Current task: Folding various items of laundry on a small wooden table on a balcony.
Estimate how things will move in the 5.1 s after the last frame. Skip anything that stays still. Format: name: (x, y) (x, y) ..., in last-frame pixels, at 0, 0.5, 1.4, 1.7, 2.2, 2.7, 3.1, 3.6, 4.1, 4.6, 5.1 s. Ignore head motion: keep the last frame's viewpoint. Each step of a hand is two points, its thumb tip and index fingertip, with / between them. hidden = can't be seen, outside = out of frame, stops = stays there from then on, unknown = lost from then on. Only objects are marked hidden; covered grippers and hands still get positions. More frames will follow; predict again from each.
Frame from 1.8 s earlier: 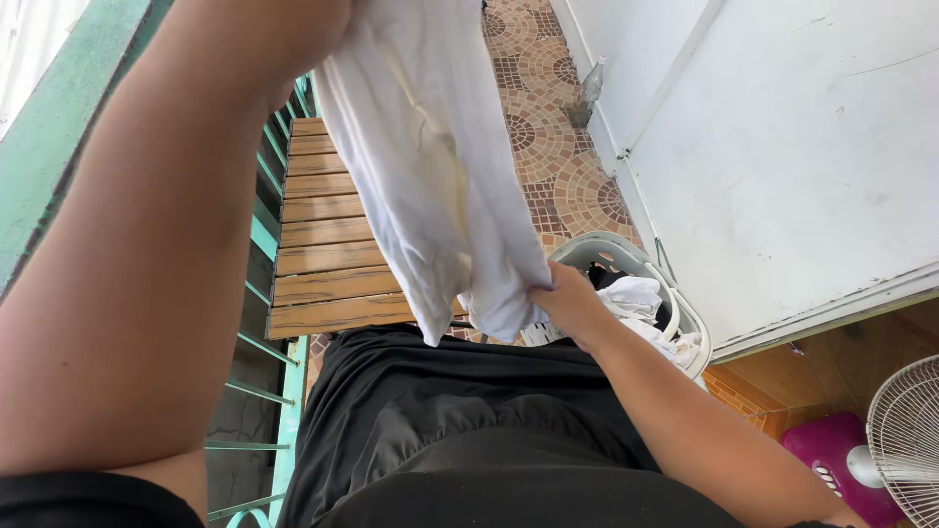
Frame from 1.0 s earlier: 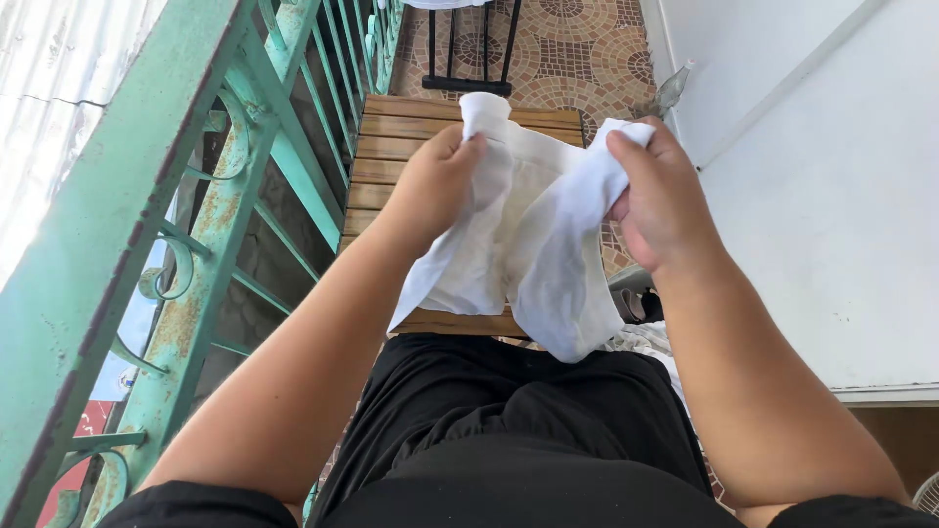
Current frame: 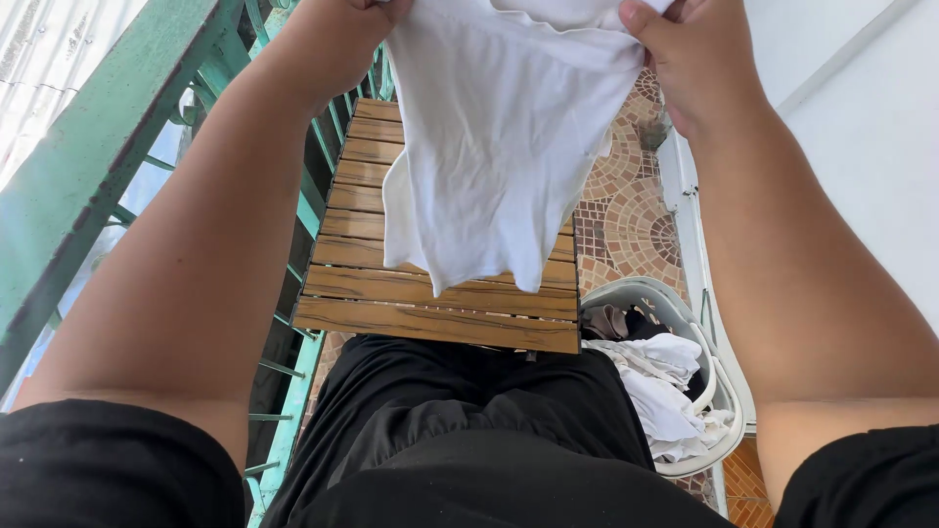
white boxer briefs: (496, 132) (495, 251) (490, 294) (493, 296) (488, 290) (473, 305) (480, 301) (450, 274) (443, 267) (455, 288) (457, 296)
left hand: (405, 8)/(406, 25) (430, 312)/(448, 305) (407, 352)/(424, 344) (411, 351)/(428, 344) (408, 338)/(421, 336) (405, 330)/(419, 329) (421, 295)/(438, 296) (340, 252)/(318, 248) (377, 314)/(352, 313) (373, 344)/(363, 347) (393, 273)/(340, 285)
right hand: (616, 23)/(624, 10) (566, 342)/(558, 328) (538, 204)/(554, 206) (523, 237)/(540, 209) (519, 215)/(512, 204) (507, 285)/(507, 276) (489, 291)/(493, 271) (588, 255)/(590, 256) (544, 256)/(557, 254) (589, 295)/(586, 301) (544, 239)/(544, 222)

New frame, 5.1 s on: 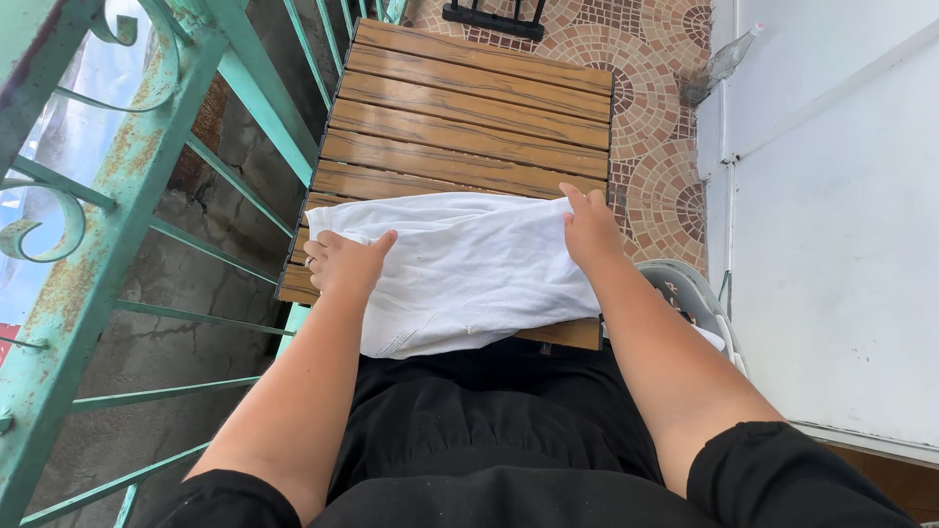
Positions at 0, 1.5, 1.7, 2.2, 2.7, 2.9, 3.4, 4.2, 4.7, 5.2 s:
white boxer briefs: (462, 271) (467, 241) (445, 240) (462, 243) (414, 226) (401, 235) (409, 239) (393, 55) (407, 74) (407, 74)
white boxer briefs with torn waistband: (686, 347) (686, 347) (686, 347) (686, 347) (686, 347) (686, 347) (686, 347) (686, 347) (686, 347) (656, 353)
left hand: (391, 238)/(329, 245) (520, 287)/(528, 256) (456, 225)/(468, 222) (472, 298)/(461, 252) (356, 205)/(396, 209) (371, 245)/(347, 222) (399, 250)/(399, 254) (397, 257)/(381, 248) (401, 239)/(381, 227) (407, 264)/(383, 236)
right hand: (570, 215)/(572, 193) (574, 250)/(582, 216) (485, 261)/(497, 225) (530, 264)/(540, 267) (395, 254)/(400, 235) (379, 294)/(380, 260) (406, 332)/(405, 261) (451, 40)/(440, 39) (516, 159)/(519, 155) (654, 368)/(657, 366)

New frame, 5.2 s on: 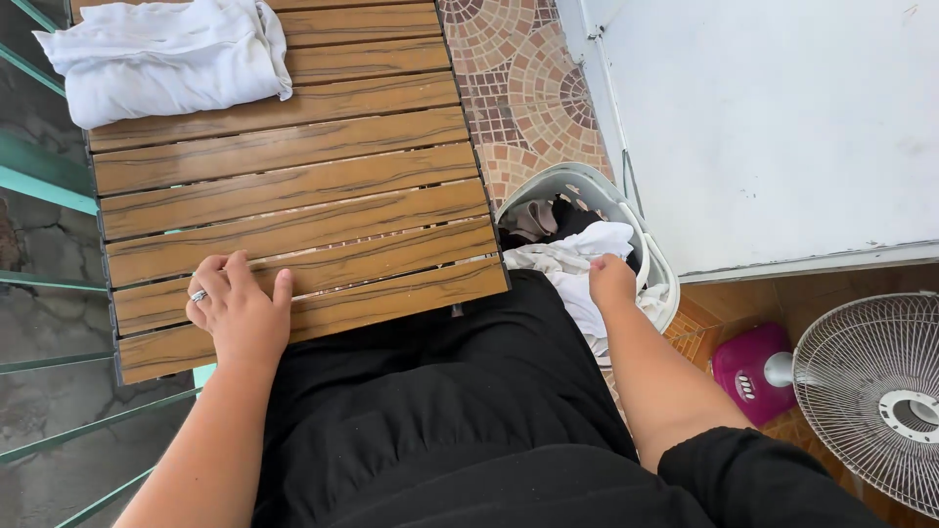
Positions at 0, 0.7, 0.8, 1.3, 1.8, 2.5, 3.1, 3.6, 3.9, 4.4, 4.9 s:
white boxer briefs with torn waistband: (590, 252) (605, 265) (625, 262) (781, 243) (544, 148) (377, 263) (348, 197) (395, 340) (391, 322) (393, 465) outside
left hand: (292, 277)/(250, 258) (408, 311)/(397, 286) (468, 283)/(463, 259) (722, 195)/(715, 150) (380, 70)/(381, 0) (152, 154)/(128, 99) outside/(26, 73) (276, 502)/(293, 457) (274, 453)/(263, 423) unknown
right hand: (593, 267)/(595, 264) (639, 231)/(642, 236) (678, 211)/(678, 222) outside (845, 121)/(794, 96) (578, 274)/(558, 260) (646, 141)/(691, 176) (593, 414)/(572, 382) (596, 336)/(579, 323) unknown

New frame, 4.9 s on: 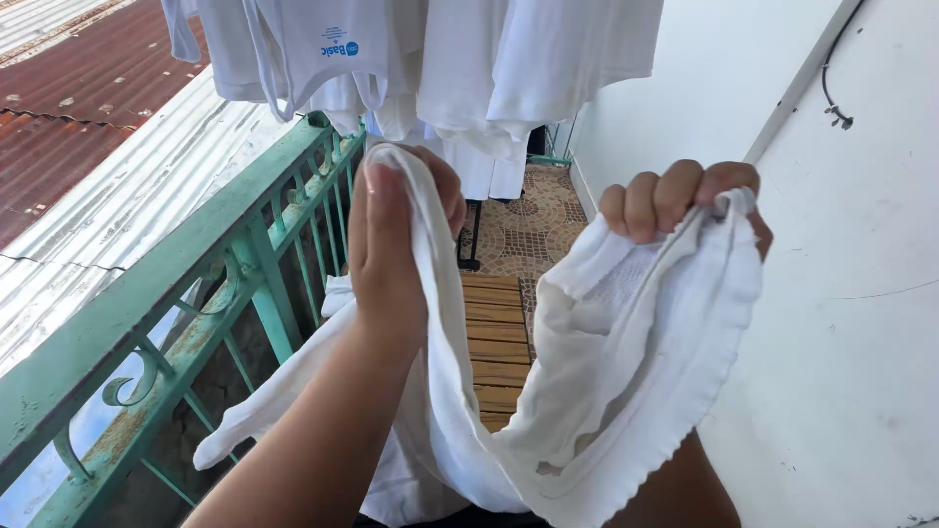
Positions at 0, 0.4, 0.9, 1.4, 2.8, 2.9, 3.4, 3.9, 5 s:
white boxer briefs with torn waistband: (514, 418) (526, 320) (518, 273) (502, 322) (422, 374) (425, 375) (418, 367) (429, 364) (442, 391)
left hand: (375, 184)/(429, 205) (535, 181)/(516, 188) (513, 178)/(483, 154) (494, 300)/(500, 275) (326, 420)/(300, 407) (379, 395)/(369, 380) (500, 349)/(502, 337) (514, 347)/(517, 341) (507, 420)/(501, 381)
right hand: (731, 212)/(697, 233) (568, 201)/(538, 186) (572, 281)/(572, 261) (584, 271)/(579, 249) (517, 362)/(521, 359) (539, 360)/(544, 366) (510, 387)/(516, 377) (542, 408)/(528, 403) (541, 413)/(550, 409)

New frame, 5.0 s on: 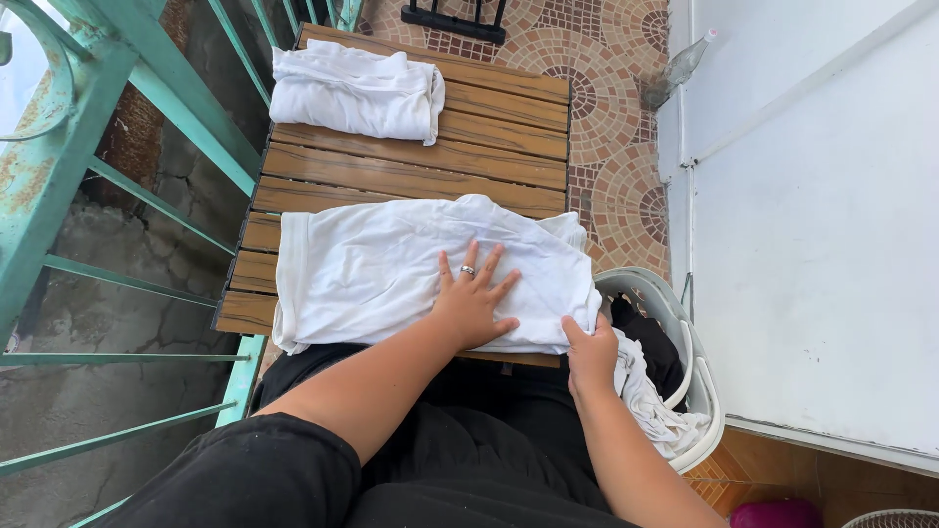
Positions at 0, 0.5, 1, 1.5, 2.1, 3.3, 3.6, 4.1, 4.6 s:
white boxer briefs with torn waistband: (437, 274) (386, 263) (398, 272) (420, 276) (378, 269) (297, 33) (356, 89) (348, 82) (348, 82)
off-white underwear: (643, 384) (643, 384) (643, 384) (643, 384) (643, 384) (643, 384) (643, 384) (643, 384) (609, 351)
left hand: (516, 321)/(515, 269) (425, 257)/(429, 251) (417, 300)/(417, 250) (411, 269)/(431, 258) (361, 289)/(314, 268) (235, 44)/(232, 24) (365, 94)/(346, 61) (415, 155)/(387, 111) (476, 326)/(482, 270)
right hand: (559, 316)/(571, 309) (426, 326)/(421, 291) (489, 292)/(507, 281) (478, 268)/(487, 257) (429, 251)/(437, 233) (365, 20)/(350, 21) (418, 100)/(417, 99) (471, 184)/(470, 181) (612, 362)/(612, 351)

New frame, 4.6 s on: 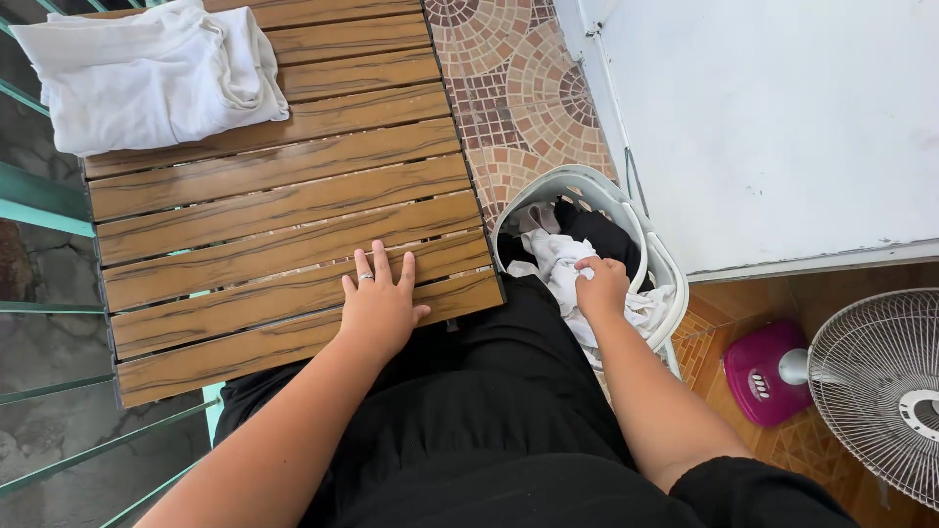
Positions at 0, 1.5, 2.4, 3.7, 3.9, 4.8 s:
off-white underwear: (569, 271) (395, 234) (387, 335) (295, 268) (288, 233) (349, 257)
left hand: (427, 309)/(409, 251) (360, 258)/(377, 230) (376, 376)/(223, 232) (164, 137)/(120, 89) (24, 482)/(108, 221) (338, 244)/(302, 170)
right hand: (577, 279)/(574, 268) (477, 268)/(441, 246) (351, 353)/(352, 309) (260, 377)/(170, 209) (422, 161)/outside (431, 362)/(426, 141)

